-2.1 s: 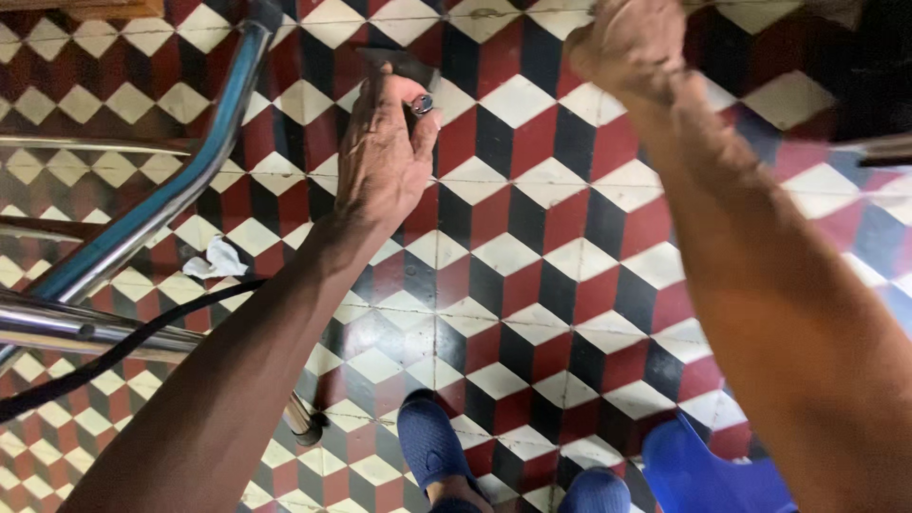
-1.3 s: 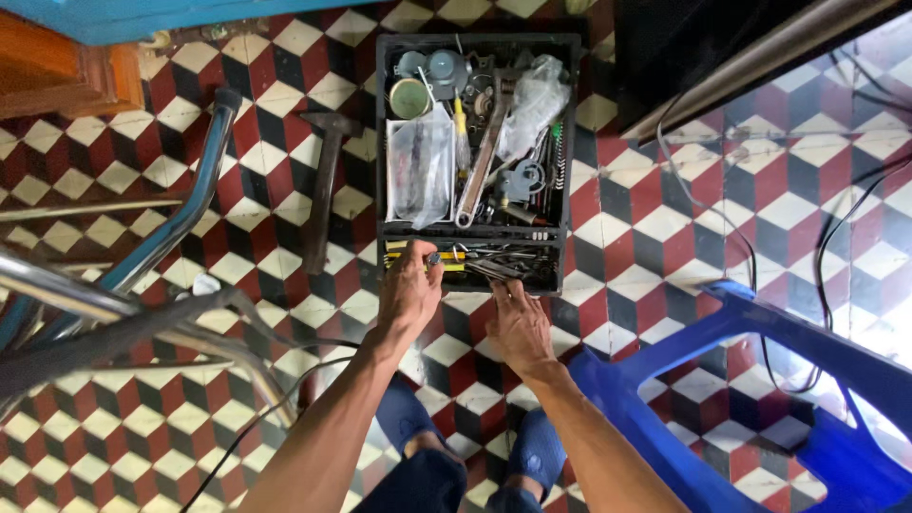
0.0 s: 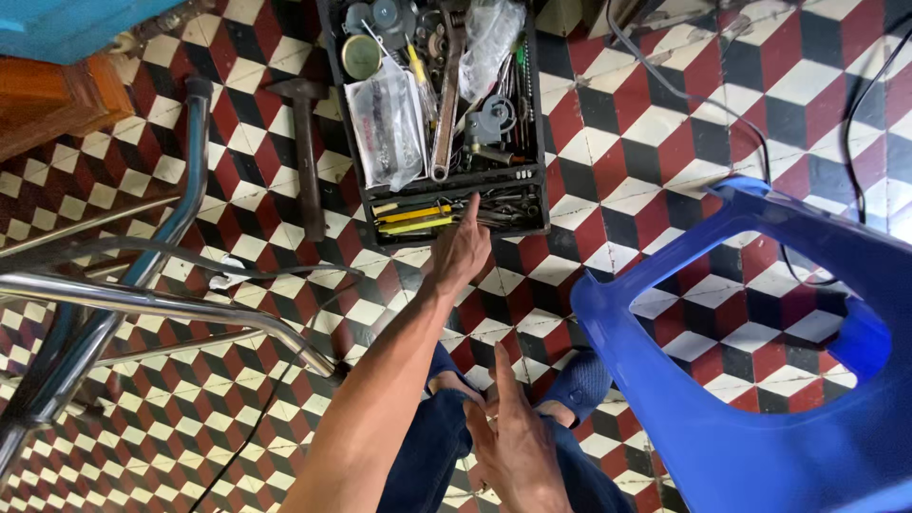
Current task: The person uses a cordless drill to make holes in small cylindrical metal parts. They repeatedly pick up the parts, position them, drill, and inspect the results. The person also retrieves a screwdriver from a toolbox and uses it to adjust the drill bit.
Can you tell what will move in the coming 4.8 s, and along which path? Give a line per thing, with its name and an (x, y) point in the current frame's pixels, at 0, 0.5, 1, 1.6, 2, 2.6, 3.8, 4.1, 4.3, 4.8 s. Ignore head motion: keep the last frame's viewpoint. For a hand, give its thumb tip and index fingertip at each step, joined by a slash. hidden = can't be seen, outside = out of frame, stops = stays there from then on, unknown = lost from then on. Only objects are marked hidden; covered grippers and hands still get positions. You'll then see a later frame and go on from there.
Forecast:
small cylindrical metal socket: hidden hidden hidden hidden hidden hidden (512, 474) outside outside outside
left hand: (479, 227)/(469, 192) (479, 249)/(470, 209) (480, 250)/(476, 218) (460, 235)/(448, 200) (449, 203)/(450, 195) (461, 211)/(457, 204) (481, 486)/(488, 492) outside outside outside
right hand: (469, 406)/(505, 338) (465, 391)/(493, 328) (456, 382)/(478, 322) (453, 380)/(476, 321) (456, 386)/(476, 321) (450, 390)/(468, 325) (543, 483)/(527, 455) outside outside outside

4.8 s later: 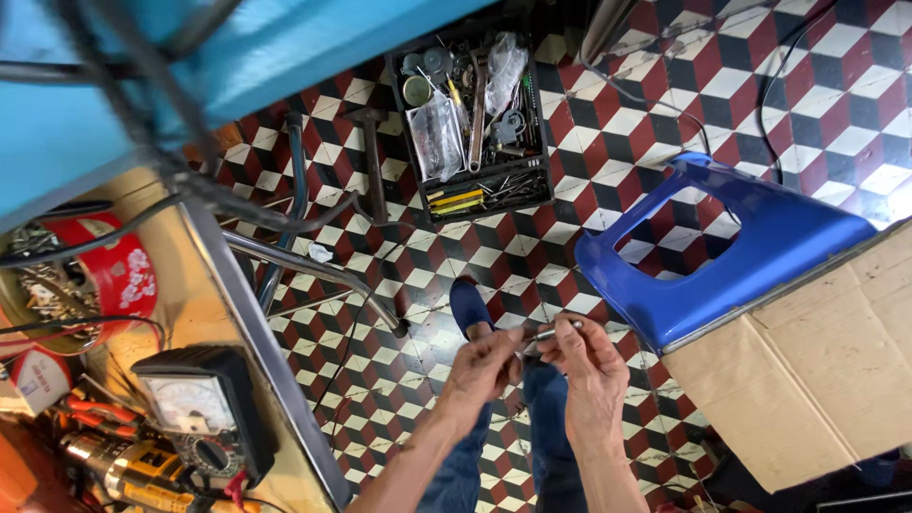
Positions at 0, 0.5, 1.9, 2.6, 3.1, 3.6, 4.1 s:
small cylindrical metal socket: (547, 333) (568, 296) (523, 281) (521, 263) (516, 263) (520, 255) (526, 250)
left hand: (513, 335)/(525, 350) (524, 247)/(516, 224) (503, 175)/(498, 159) (491, 166)/(487, 162) (493, 163)/(488, 160) (498, 172)/(505, 164) (503, 167)/(507, 168)
right hand: (564, 329)/(556, 322) (579, 284)/(568, 286) (531, 267)/(524, 272) (528, 249)/(518, 255) (520, 249)/(514, 258) (512, 254)/(514, 251) (518, 255)/(519, 249)

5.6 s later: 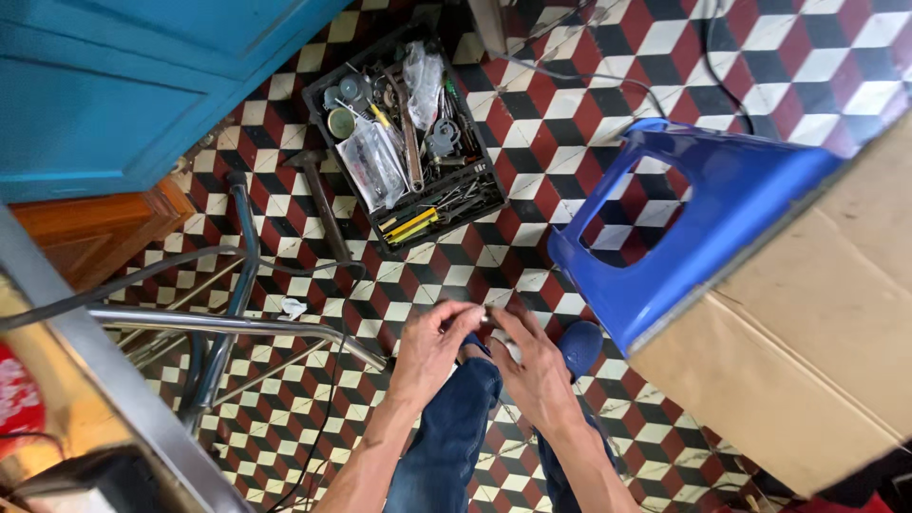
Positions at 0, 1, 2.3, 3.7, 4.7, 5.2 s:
small cylindrical metal socket: (486, 318) (535, 312) outside outside outside outside
left hand: (476, 314)/(478, 311) (496, 167)/(498, 158) outside outside outside outside
right hand: (494, 339)/(497, 308) (534, 326)/(526, 321) outside unknown

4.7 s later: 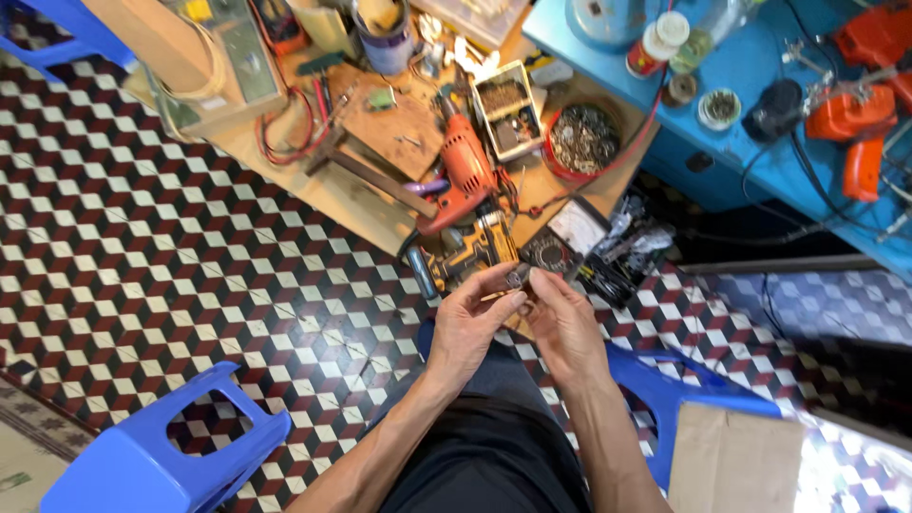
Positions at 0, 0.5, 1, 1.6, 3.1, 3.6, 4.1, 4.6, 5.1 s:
small cylindrical metal socket: (519, 275) (516, 220) (465, 162) (428, 124) (403, 123) (373, 130) (369, 139) (374, 137) (440, 169)
left hand: (515, 299)/(513, 266) (521, 228)/(515, 204) (461, 158)/(464, 144) (419, 119)/(434, 111) (392, 115)/(406, 124) (364, 121)/(375, 130) (363, 128)/(371, 139) (369, 124)/(374, 137) (433, 155)/(442, 167)
right hand: (539, 277)/(528, 270) (531, 221)/(520, 220) (481, 171)/(473, 170) (445, 134)/(448, 132) (452, 174)/(467, 172) (447, 178)/(459, 177) (458, 188)/(466, 185) (448, 215)/(456, 214) (458, 248)/(465, 244)

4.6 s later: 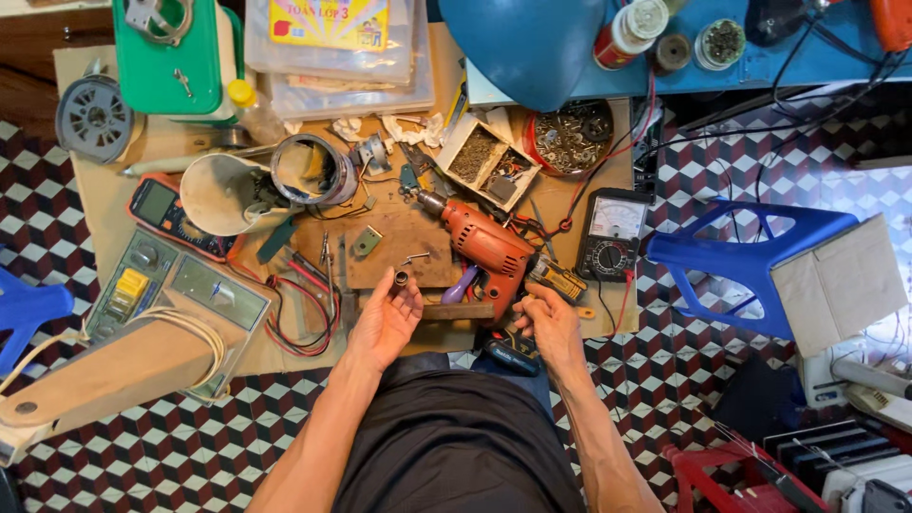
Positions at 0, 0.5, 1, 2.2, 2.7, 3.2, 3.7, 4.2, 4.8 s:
small cylindrical metal socket: (400, 279) (501, 276) (705, 314) (675, 209) (675, 201) (678, 200) (714, 219) (820, 249) (613, 333)
small dark metal bit: hidden hidden hidden hidden hidden hidden (755, 215) (855, 251) (630, 337)
left hand: (388, 273)/(399, 278) (488, 271)/(498, 271) (699, 305)/(700, 307) (669, 207)/(674, 207) (669, 199)/(675, 199) (671, 199)/(675, 199) (707, 218)/(711, 220) (817, 251)/(808, 244) (602, 344)/(608, 325)
right hand: (527, 301)/(524, 287) (558, 321)/(552, 306) (722, 346)/(705, 332) (666, 191)/(661, 185) (654, 183)/(654, 182) (657, 189)/(658, 188) (758, 219)/(756, 214) (850, 258)/(857, 245) (641, 349)/(636, 334)

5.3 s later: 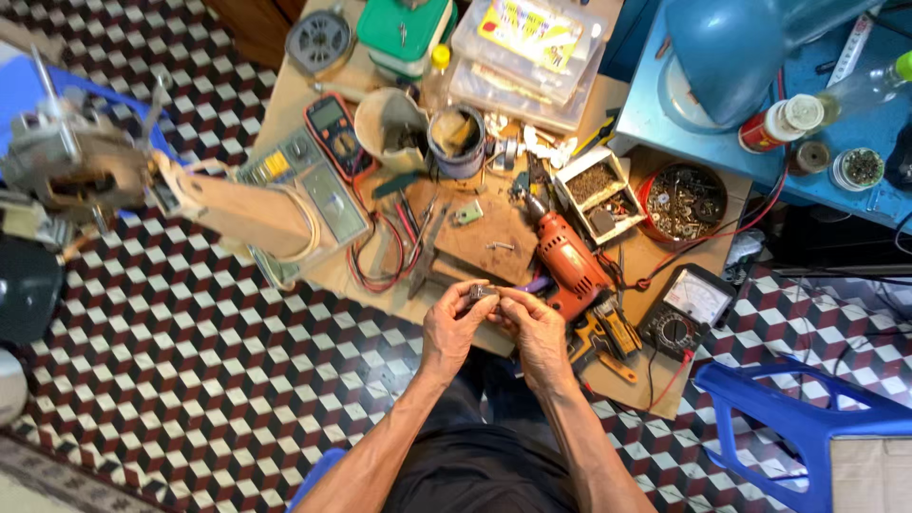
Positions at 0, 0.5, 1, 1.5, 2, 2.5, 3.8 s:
small cylindrical metal socket: (482, 292) (505, 264) (508, 267) (512, 264) (511, 261) (512, 267) hidden
orange-red electric drill: (569, 261) (569, 261) (569, 261) (569, 261) (569, 261) (569, 261) (608, 258)
left hand: (488, 301)/(484, 284) (511, 269)/(509, 251) (509, 267)/(511, 250) (510, 266)/(515, 244) (505, 268)/(515, 246) (511, 270)/(515, 252) (520, 262)/(521, 244)
right hand: (504, 302)/(496, 292) (511, 285)/(505, 266) (513, 280)/(512, 266) (517, 274)/(515, 262) (519, 263)/(515, 263) (519, 268)/(516, 270) (609, 282)/(611, 280)

